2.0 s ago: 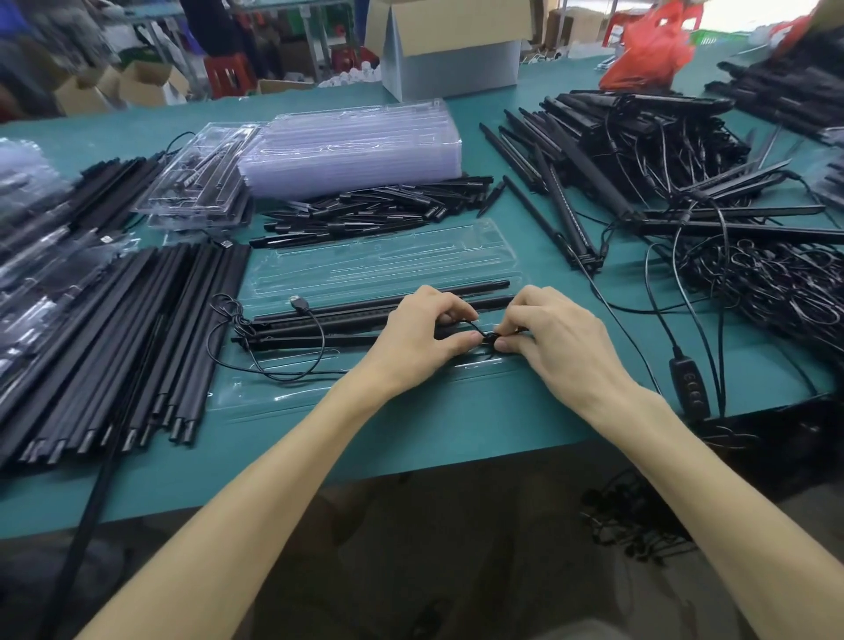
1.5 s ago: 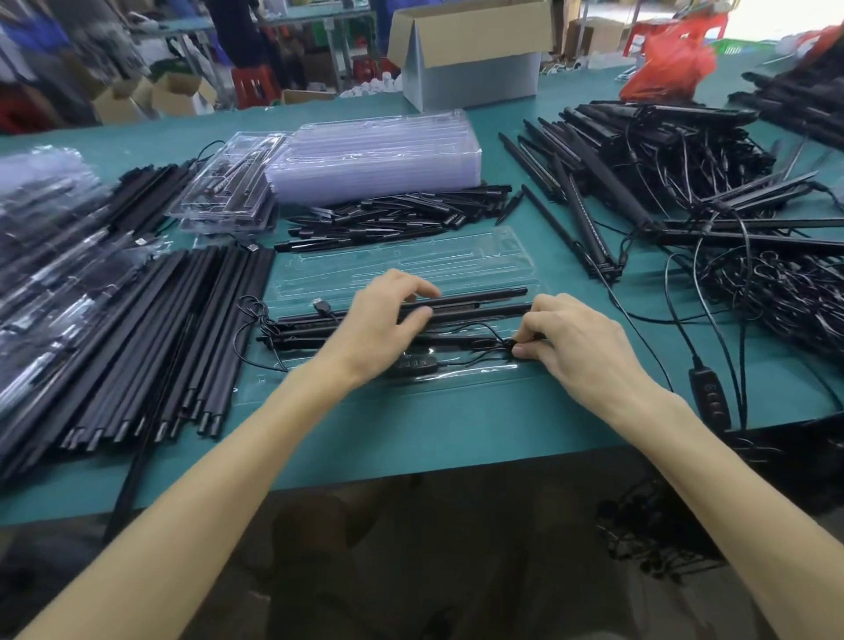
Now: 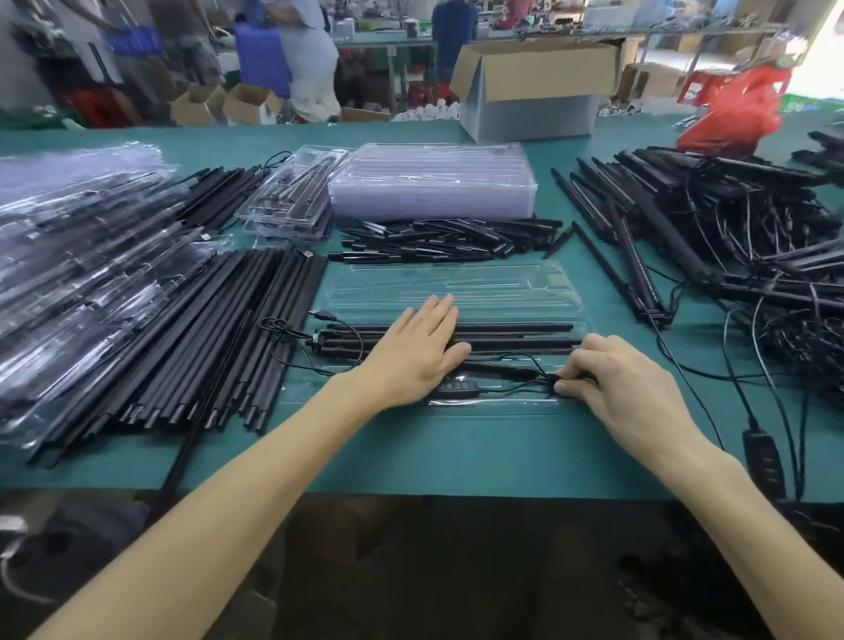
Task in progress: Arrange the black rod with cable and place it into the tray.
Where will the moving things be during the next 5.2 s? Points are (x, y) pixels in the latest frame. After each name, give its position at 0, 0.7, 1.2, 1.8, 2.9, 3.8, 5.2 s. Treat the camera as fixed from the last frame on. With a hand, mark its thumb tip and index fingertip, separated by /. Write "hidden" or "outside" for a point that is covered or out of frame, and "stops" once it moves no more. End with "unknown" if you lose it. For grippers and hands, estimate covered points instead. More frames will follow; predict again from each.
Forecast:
black rod with cable and inline controller: (464, 368) (471, 369) (476, 367) (490, 372) (450, 364) stops
left hand: (462, 344)/(452, 305) (469, 344)/(458, 305) (478, 347)/(495, 317) (490, 354)/(502, 319) (418, 329)/(424, 297) (416, 334)/(408, 294) (397, 333)/(374, 313)

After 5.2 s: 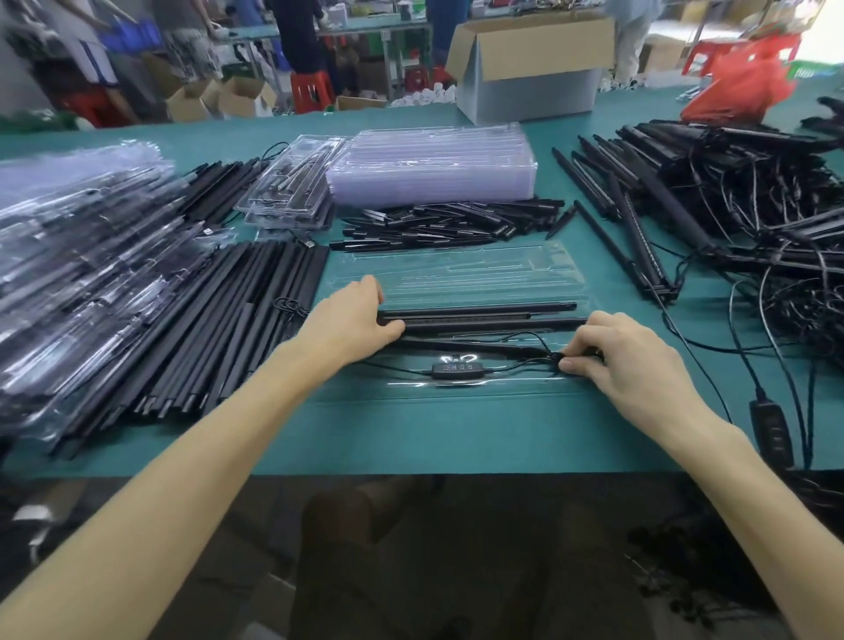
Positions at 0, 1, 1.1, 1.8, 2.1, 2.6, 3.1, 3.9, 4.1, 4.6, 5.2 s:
left hand: (401, 318)/(377, 300) (325, 307)/(318, 282) (311, 310)/(308, 286) (316, 358)/(307, 304) (305, 356)/(304, 302) (315, 332)/(313, 301) (300, 357)/(288, 292) (290, 336)/(291, 331) (297, 333)/(298, 336) (312, 320)/(308, 302) (446, 279)/(430, 258)

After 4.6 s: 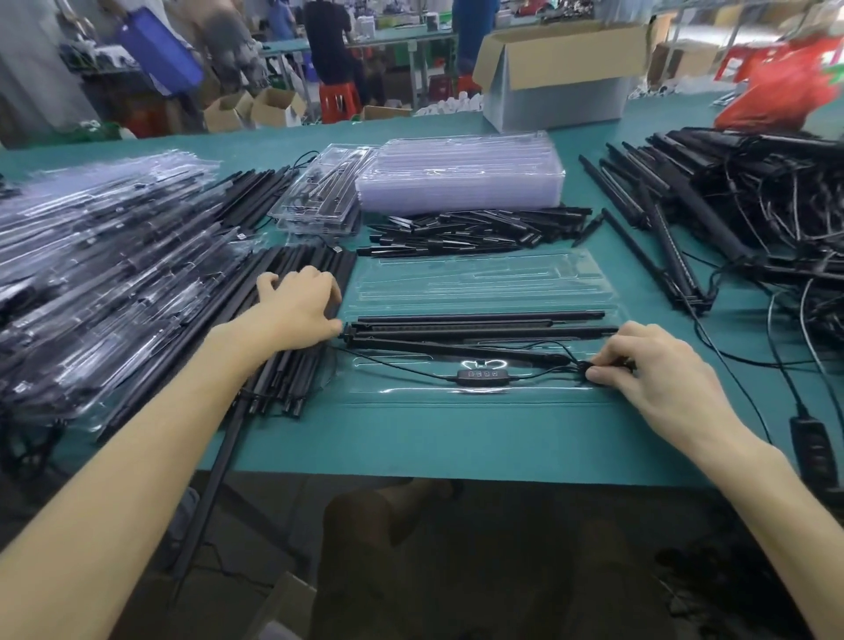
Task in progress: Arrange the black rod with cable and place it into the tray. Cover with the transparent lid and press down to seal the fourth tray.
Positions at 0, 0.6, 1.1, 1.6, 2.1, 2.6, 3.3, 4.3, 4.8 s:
black rod with cable and inline controller: (467, 352) (475, 349) (482, 347) (473, 353) (470, 351) (477, 344) (523, 350) stops
clear plastic tray with hinged lid: (477, 321) (477, 321) (479, 317) (468, 317) (478, 303) (503, 315) (495, 339) stops
left hand: (341, 320)/(336, 303) (471, 283)/(455, 262) (462, 257)/(447, 253) (460, 233)/(444, 233) (466, 201)/(457, 199) (493, 272)/(471, 266) (529, 389)/(536, 315) (523, 381)/(530, 322) (531, 371)/(534, 323)
right hand: (589, 373)/(598, 376) (589, 368)/(601, 372) (592, 362)/(602, 366) (594, 362)/(603, 368) (593, 357)/(603, 364) (593, 356)/(600, 362) (597, 383)/(600, 331) (643, 345)/(653, 325) (662, 339)/(662, 336)

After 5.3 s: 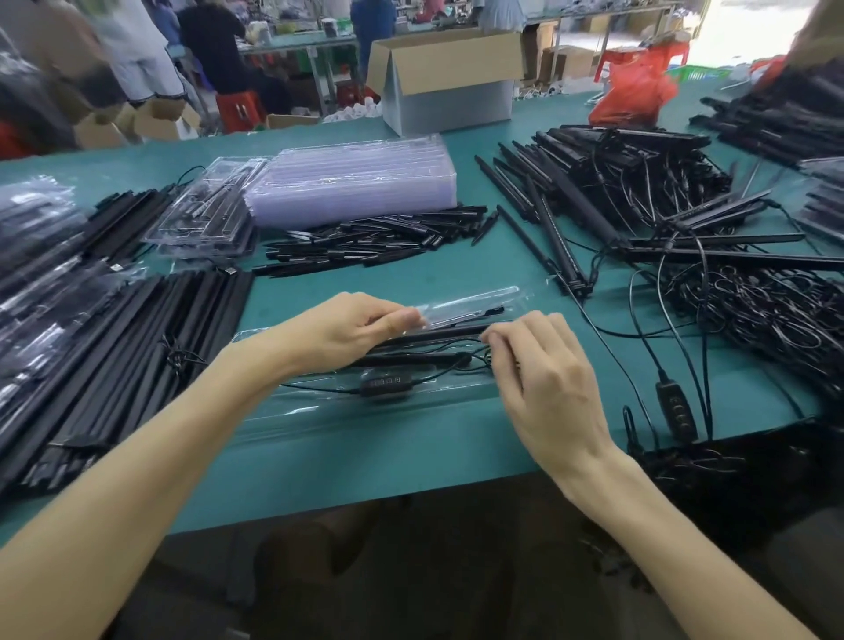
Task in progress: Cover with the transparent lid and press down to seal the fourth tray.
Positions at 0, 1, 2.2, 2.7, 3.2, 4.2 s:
black rod with cable and inline controller: (382, 360) (381, 361) (428, 365) stops
left hand: (416, 315)/(428, 327) (417, 301)/(429, 319) (419, 362)/(430, 331) (420, 378)/(427, 336) stops
right hand: (501, 338)/(495, 343) (473, 367)/(470, 315) (481, 362)/(476, 352) (479, 406)/(487, 351) (513, 391)/(503, 363) (544, 400)/(520, 385)

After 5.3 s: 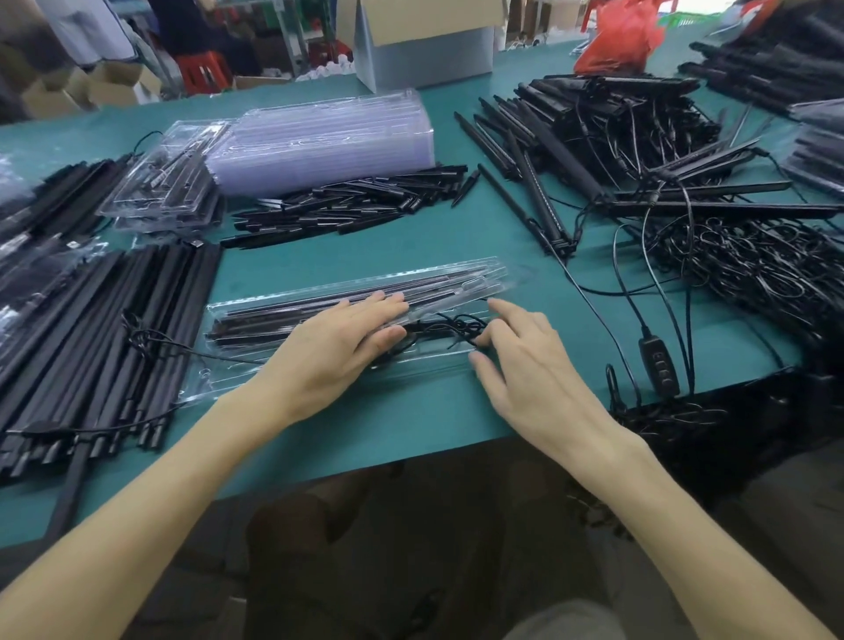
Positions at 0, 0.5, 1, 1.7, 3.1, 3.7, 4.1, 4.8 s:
black rod with cable and inline controller: (409, 330) (406, 330) (397, 330) (380, 335) (391, 329) (410, 324) (387, 327) (348, 330)
clear plastic tray with hinged lid: (356, 322) (355, 324) (350, 323) (350, 327) (341, 312) (336, 295) stops
left hand: (393, 328)/(406, 303) (394, 328)/(406, 303) (389, 317)/(403, 298) (388, 304)/(405, 297) (369, 276)/(403, 268) (410, 319)/(405, 302) (411, 332)/(418, 312) (326, 300)/(345, 289)
right hand: (475, 355)/(484, 358) (483, 327)/(484, 340) (470, 326)/(468, 299) (453, 335)/(458, 334) (458, 324)/(417, 308) (451, 324)/(427, 308) (455, 326)/(431, 311) (456, 322)/(435, 305)

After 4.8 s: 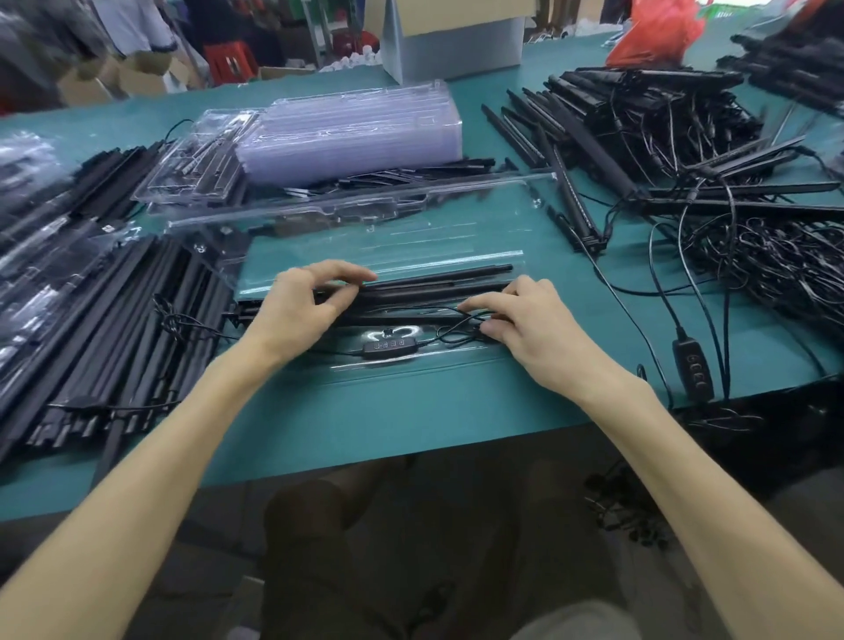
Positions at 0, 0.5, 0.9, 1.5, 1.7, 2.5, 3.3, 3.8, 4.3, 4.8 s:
black rod with cable and inline controller: (376, 321) (389, 321) (391, 323) (388, 323) (388, 323) (386, 325) (405, 323) (403, 324) (352, 324) (353, 323)
left hand: (355, 290)/(374, 279) (394, 303)/(410, 294) (405, 304)/(410, 292) (397, 296)/(410, 285) (401, 293)/(410, 288) (407, 309)/(400, 309) (429, 311)/(422, 309) (415, 309)/(427, 310) (486, 312)/(428, 313) (483, 312)/(432, 306)
right hand: (484, 316)/(463, 299) (485, 316)/(466, 298) (480, 318)/(468, 300) (482, 319)/(467, 300) (483, 320)/(468, 301) (492, 315)/(493, 328) (487, 318)/(471, 299) (498, 311)/(475, 298) (498, 312)/(477, 294) (495, 298)/(487, 294)

